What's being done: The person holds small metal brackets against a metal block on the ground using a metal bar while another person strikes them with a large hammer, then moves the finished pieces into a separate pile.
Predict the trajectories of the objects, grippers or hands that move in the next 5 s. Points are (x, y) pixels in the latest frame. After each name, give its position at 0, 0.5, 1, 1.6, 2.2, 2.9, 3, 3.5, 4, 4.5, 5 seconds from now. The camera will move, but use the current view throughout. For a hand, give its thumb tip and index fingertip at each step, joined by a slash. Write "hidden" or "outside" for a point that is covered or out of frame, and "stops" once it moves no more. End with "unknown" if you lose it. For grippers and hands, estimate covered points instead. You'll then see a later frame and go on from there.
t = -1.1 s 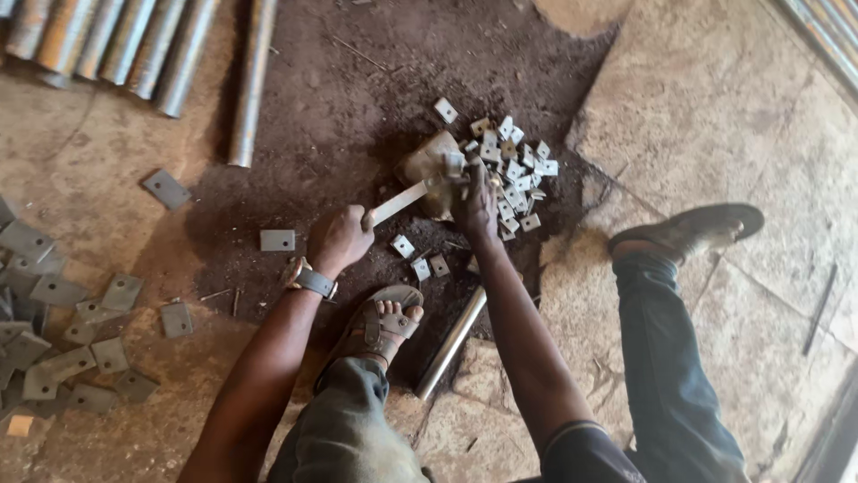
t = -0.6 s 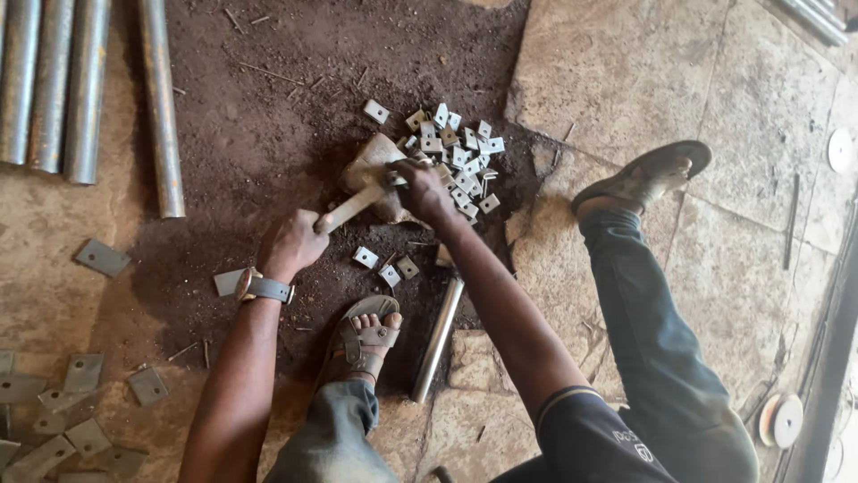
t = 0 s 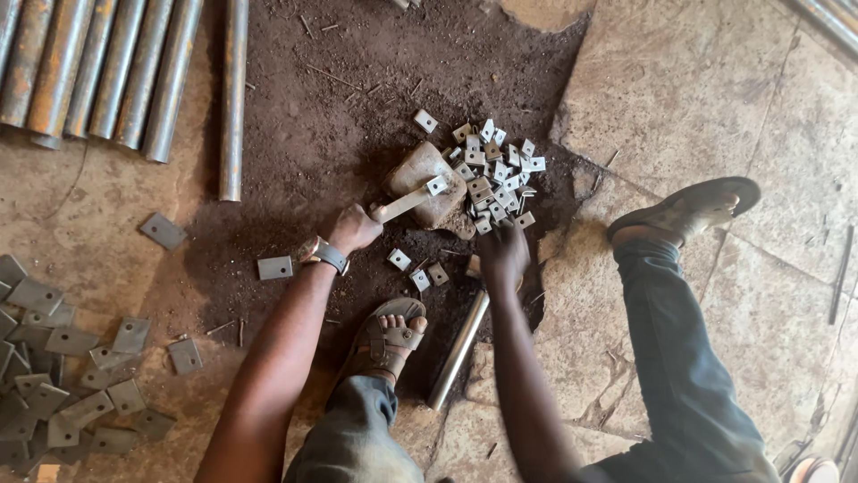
flat metal bar: (404, 204) (410, 203) (411, 203) (412, 203) (451, 186) (383, 202) (382, 203) (403, 208) (407, 202) stops
metal-handled hammer: (463, 341) (482, 316) (583, 223) (500, 219) (474, 350) (474, 350) (474, 350) (474, 350) (474, 350) (497, 326) (548, 204)
small metal bracket with hole: (437, 185) (439, 183) (442, 184) (440, 182) (479, 185) hidden hidden hidden hidden hidden hidden
small metal bracket with hole: (437, 274) (437, 274) (437, 274) (437, 274) (437, 274) (444, 188) stops
left hand: (381, 210)/(373, 227) (385, 215)/(370, 233) (387, 222)/(375, 234) (394, 213)/(382, 220) (422, 212)/(418, 208) (357, 230)/(349, 245) (357, 233)/(349, 248) (379, 218)/(368, 240) (380, 213)/(368, 231) (380, 221)/(366, 232) (385, 222)/(373, 238)
right hand: (485, 236)/(500, 227) (471, 304)/(478, 290) (525, 196)/(537, 176) (473, 222)/(496, 199) (441, 277)/(459, 266) (453, 194)/(456, 187) (450, 191)/(455, 189) (435, 185)/(429, 177) (500, 239)/(529, 230) (496, 299)/(506, 283) (508, 205)/(528, 186)

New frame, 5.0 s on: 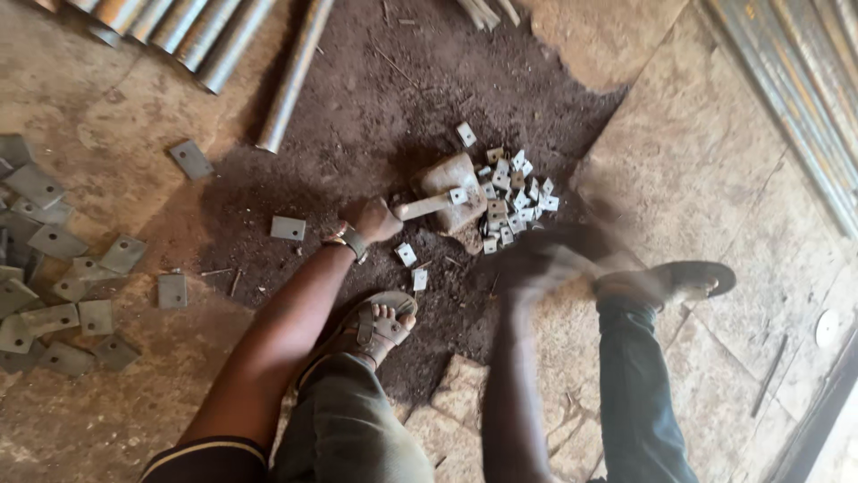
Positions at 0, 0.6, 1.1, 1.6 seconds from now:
flat metal bar: (425, 207) (426, 206) (465, 206) (419, 205)
metal-handled hammer: (570, 241) (522, 234) (474, 358) (448, 344)
small metal bracket with hole: (459, 196) (457, 194) (495, 211) hidden
left hand: (395, 218)/(379, 229) (398, 220)/(384, 224) (437, 223)/(433, 217) (388, 224)/(374, 235)
right hand: (524, 233)/(547, 221) (515, 220)/(516, 212) (446, 290)/(461, 289) (454, 242)/(455, 247)

